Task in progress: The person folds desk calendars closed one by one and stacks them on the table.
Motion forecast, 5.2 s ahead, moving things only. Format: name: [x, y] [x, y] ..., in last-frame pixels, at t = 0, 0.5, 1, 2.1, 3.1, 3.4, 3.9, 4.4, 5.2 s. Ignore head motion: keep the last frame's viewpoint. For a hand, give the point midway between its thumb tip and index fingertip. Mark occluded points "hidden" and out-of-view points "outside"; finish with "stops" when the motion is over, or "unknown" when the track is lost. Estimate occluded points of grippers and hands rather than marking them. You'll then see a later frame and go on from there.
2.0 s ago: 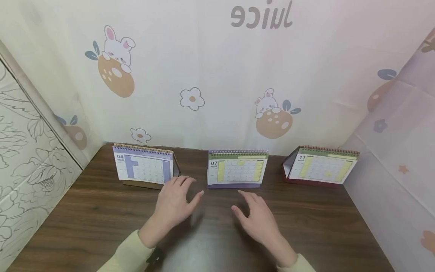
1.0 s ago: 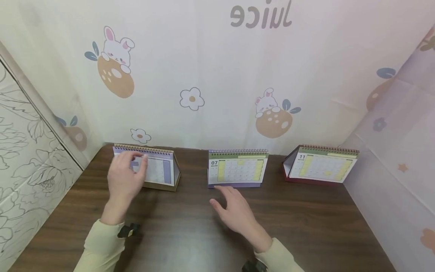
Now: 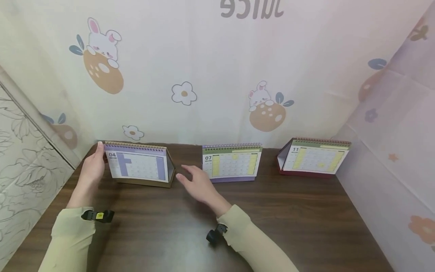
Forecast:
left hand: [108, 147] [111, 147] [109, 147] [108, 144] [115, 140] [115, 139] [112, 139] [108, 137] [106, 129]
right hand: [185, 171] [179, 168] [176, 164] [175, 160] [174, 154] [175, 152] [174, 151] [172, 149] [170, 143]

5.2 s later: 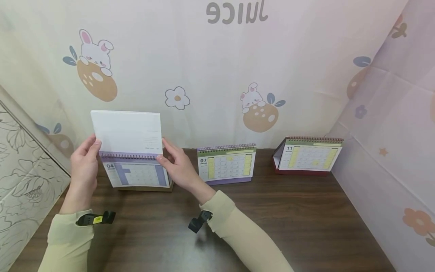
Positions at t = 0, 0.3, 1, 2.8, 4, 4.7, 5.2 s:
left hand: [100, 136] [94, 136] [92, 141] [103, 169] [113, 165] stops
right hand: [164, 146] [164, 149] [163, 155] [167, 170] [171, 171] [173, 168] [172, 168]

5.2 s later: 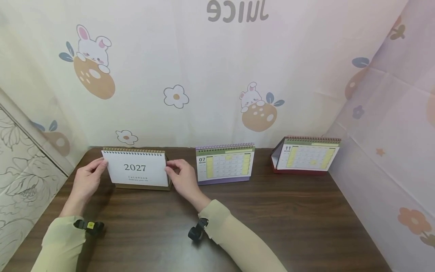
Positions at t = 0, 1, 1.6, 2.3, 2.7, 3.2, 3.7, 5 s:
desk calendar with tan base: [136, 168] [136, 171] [138, 177] [148, 186] [160, 189] [180, 193] [201, 197] [212, 204]
left hand: [111, 160] [109, 162] [108, 169] [118, 180] [130, 184] [152, 185] [174, 190] [185, 208]
right hand: [171, 167] [171, 168] [175, 173] [186, 181] [199, 185] [220, 191] [242, 195] [252, 208]

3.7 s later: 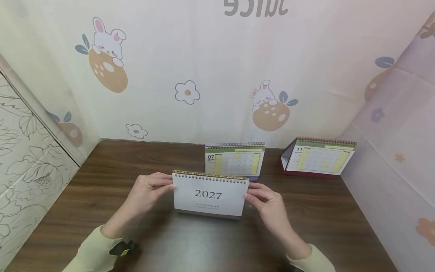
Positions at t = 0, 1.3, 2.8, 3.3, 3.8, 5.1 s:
desk calendar with tan base: [209, 195] [220, 202] [220, 202] [223, 201] [221, 201] [220, 215]
left hand: [182, 187] [192, 205] [191, 208] [192, 207] [192, 202] [198, 204]
right hand: [250, 195] [260, 209] [259, 214] [261, 214] [260, 210] [254, 208]

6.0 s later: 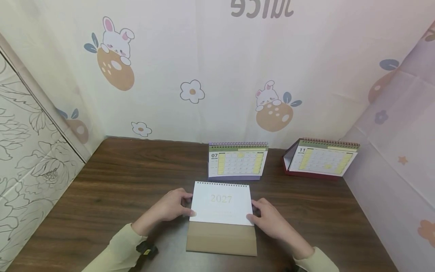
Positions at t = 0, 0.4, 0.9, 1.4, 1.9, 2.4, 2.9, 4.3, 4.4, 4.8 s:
left hand: [200, 208] [200, 208] [199, 203] [205, 204] [214, 218] [216, 226] [214, 227] [202, 205] [200, 204] [198, 205]
right hand: [256, 210] [256, 210] [257, 206] [253, 209] [245, 217] [240, 225] [240, 226] [256, 209] [258, 209] [259, 216]

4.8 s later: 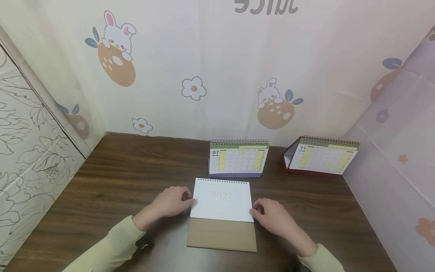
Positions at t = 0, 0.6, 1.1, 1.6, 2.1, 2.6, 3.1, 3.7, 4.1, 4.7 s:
desk calendar with tan base: [222, 214] [221, 214] [220, 215] [213, 214] [199, 209] [181, 209] [166, 208] [161, 207] stops
left hand: [199, 202] [199, 205] [197, 205] [190, 204] [177, 198] [161, 196] [147, 194] [142, 194] stops
right hand: [259, 213] [257, 216] [257, 216] [251, 215] [236, 210] [218, 205] [203, 205] [197, 205] stops

